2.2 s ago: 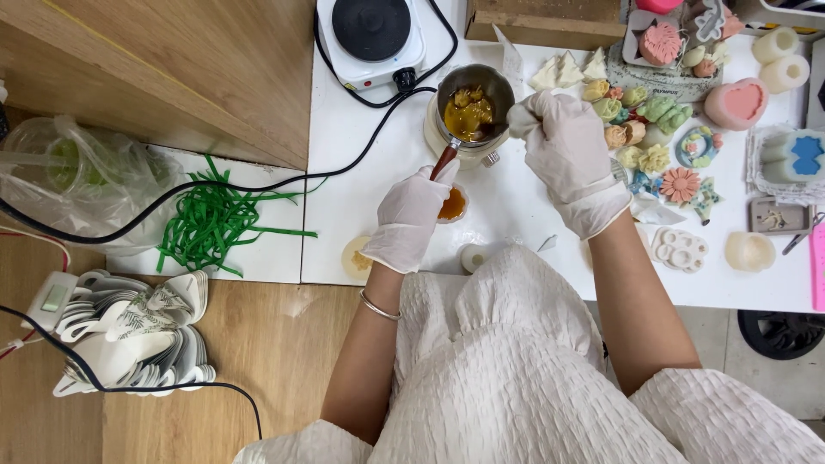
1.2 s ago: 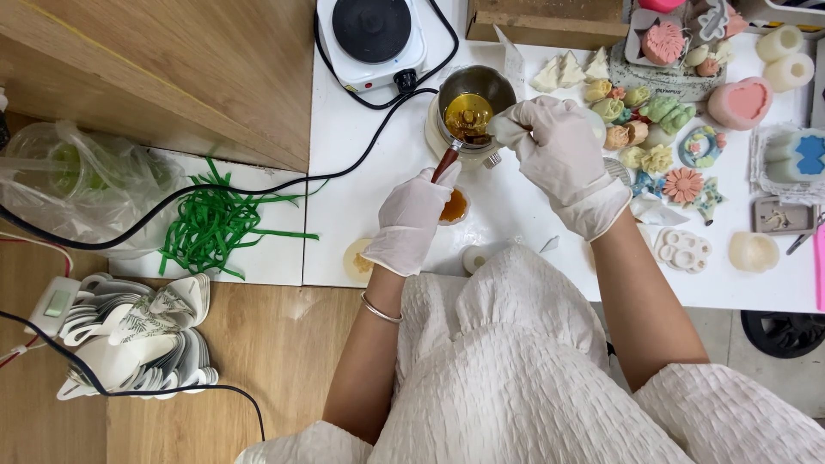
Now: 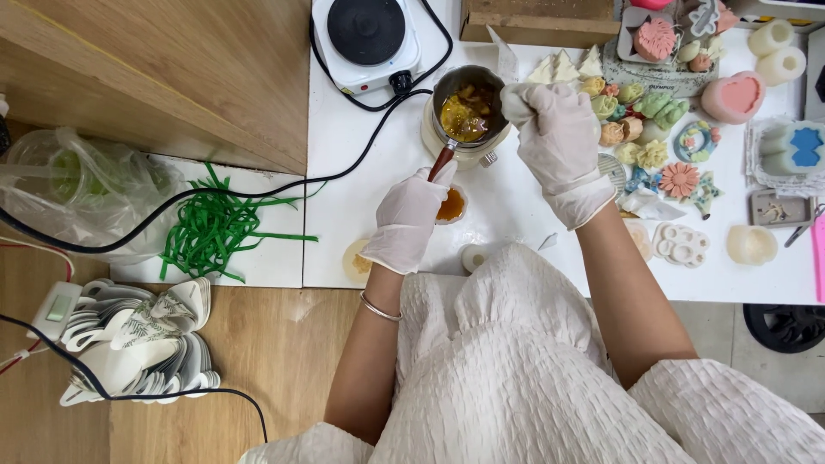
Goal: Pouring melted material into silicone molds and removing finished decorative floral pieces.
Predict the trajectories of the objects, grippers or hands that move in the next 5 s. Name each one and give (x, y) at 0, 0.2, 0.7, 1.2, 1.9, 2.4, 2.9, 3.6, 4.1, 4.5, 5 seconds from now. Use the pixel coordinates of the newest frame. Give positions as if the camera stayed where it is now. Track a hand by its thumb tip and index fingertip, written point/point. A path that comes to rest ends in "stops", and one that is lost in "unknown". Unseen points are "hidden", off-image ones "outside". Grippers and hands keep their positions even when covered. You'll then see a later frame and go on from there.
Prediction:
small metal stirring spoon: (491, 97) (485, 124) (490, 112) (473, 111) (468, 108) (474, 103) (474, 105) (496, 101) (501, 112) (489, 100) (489, 104)
right hand: (521, 110)/(513, 104) (519, 122)/(517, 114) (521, 117)/(511, 114) (511, 105)/(501, 105) (497, 112)/(484, 112) (505, 108)/(498, 106) (499, 107)/(493, 98) (529, 105)/(522, 104) (530, 104)/(527, 101) (518, 103)/(509, 98) (520, 110)/(512, 107)

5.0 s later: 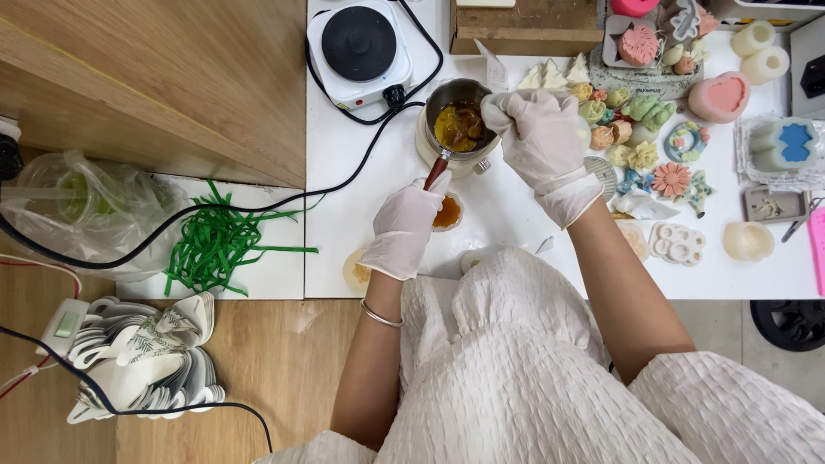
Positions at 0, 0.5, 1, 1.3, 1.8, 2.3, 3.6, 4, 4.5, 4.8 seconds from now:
small metal stirring spoon: (477, 112) (489, 114) (475, 123) (488, 121) (477, 127) (473, 137) (466, 139) (470, 141) (463, 131) (477, 131)
right hand: (507, 117)/(499, 114) (512, 112)/(509, 120) (501, 115)/(496, 123) (504, 102)/(504, 105) (503, 119)/(499, 126) (504, 129)/(502, 134) (495, 144)/(487, 136) (506, 132)/(500, 130) (498, 134)/(488, 129) (512, 131)/(504, 132)

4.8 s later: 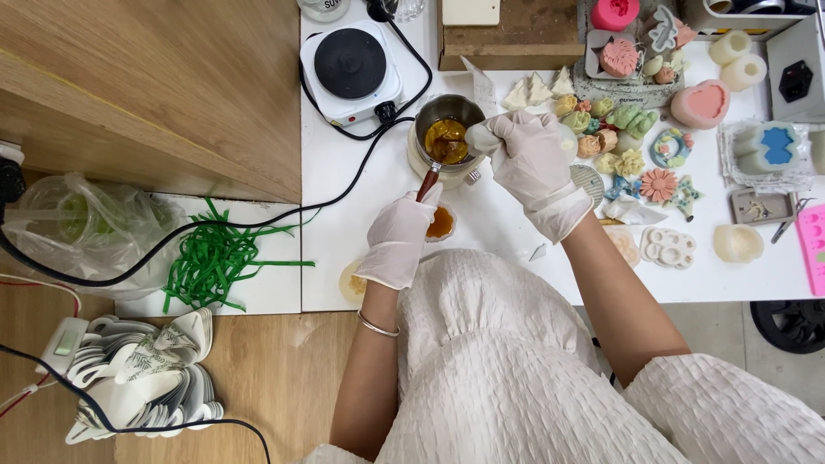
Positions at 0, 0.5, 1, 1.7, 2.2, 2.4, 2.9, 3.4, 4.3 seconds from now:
small metal stirring spoon: (462, 142) (459, 156) (464, 140) (459, 145) (464, 124) (482, 130) (480, 145) (459, 145) (464, 140)
right hand: (495, 140)/(487, 141) (499, 153)/(489, 154) (494, 145)/(486, 145) (496, 141)/(490, 144) (489, 133)/(481, 133) (510, 129)/(503, 133) (514, 136)/(505, 139) (490, 138)/(486, 139) (479, 145)/(488, 140)

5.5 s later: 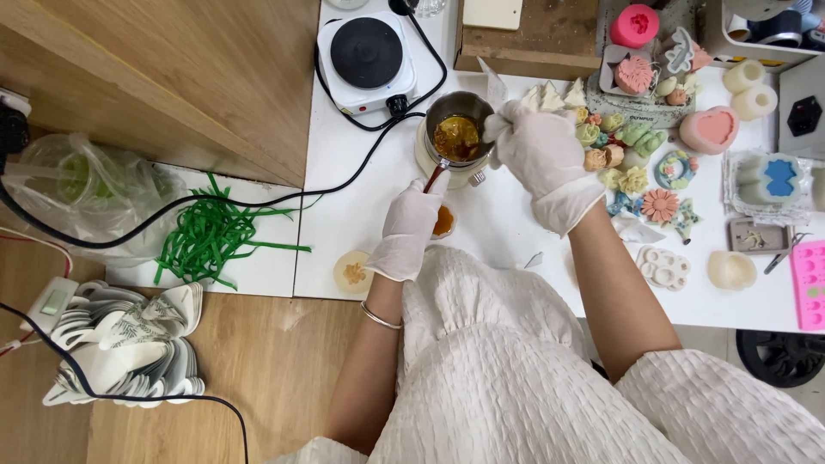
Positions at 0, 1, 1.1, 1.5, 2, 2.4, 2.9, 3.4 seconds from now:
small metal stirring spoon: (481, 137) (493, 125) (491, 132) (488, 134) (490, 140) (495, 122) (495, 134) (497, 143)
left hand: (443, 179)/(437, 189) (449, 186)/(447, 200) (449, 186)/(446, 202) (447, 196)/(444, 197) (453, 183)/(445, 195) (454, 182)/(441, 193) (463, 182)/(452, 207) (457, 104)/(451, 78)
right hand: (500, 120)/(495, 129) (520, 128)/(512, 127) (520, 125)/(510, 126) (501, 126)/(509, 126) (504, 133)/(509, 132) (523, 132)/(516, 129) (523, 143)/(510, 130) (524, 165)/(509, 147)

